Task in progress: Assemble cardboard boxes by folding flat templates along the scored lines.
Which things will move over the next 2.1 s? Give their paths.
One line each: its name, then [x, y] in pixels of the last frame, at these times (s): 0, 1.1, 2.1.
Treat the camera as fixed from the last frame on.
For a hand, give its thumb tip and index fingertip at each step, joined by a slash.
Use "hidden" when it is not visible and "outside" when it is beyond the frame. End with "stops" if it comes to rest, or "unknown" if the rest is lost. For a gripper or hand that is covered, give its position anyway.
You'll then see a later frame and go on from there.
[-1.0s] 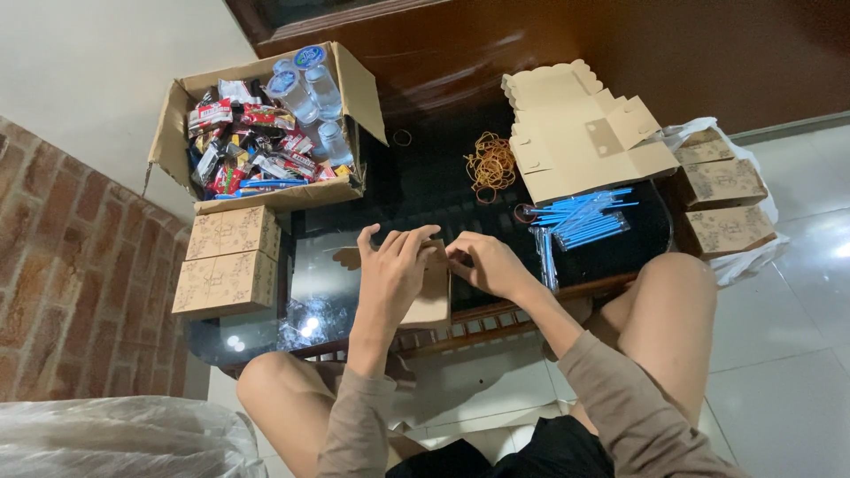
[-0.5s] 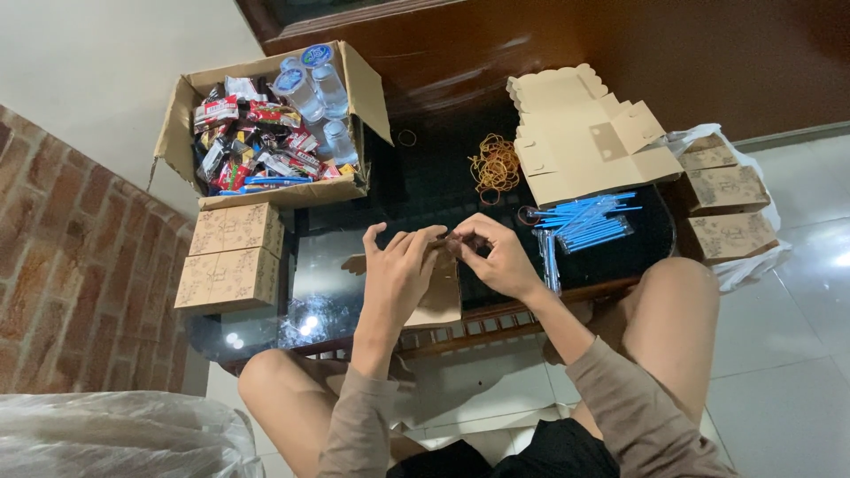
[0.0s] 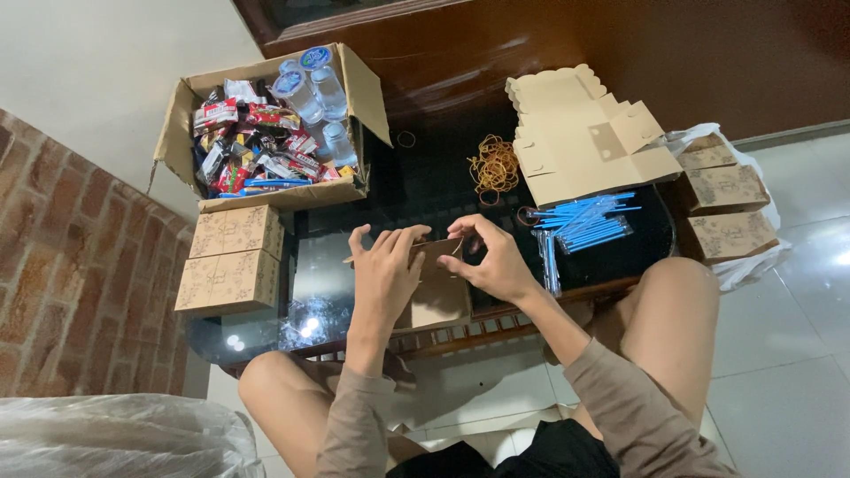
left hand: [420, 251]/[426, 234] [375, 237]/[365, 238] [381, 242]/[378, 212]
right hand: [436, 259]/[450, 232] [474, 221]/[481, 218] [466, 228]/[463, 207]

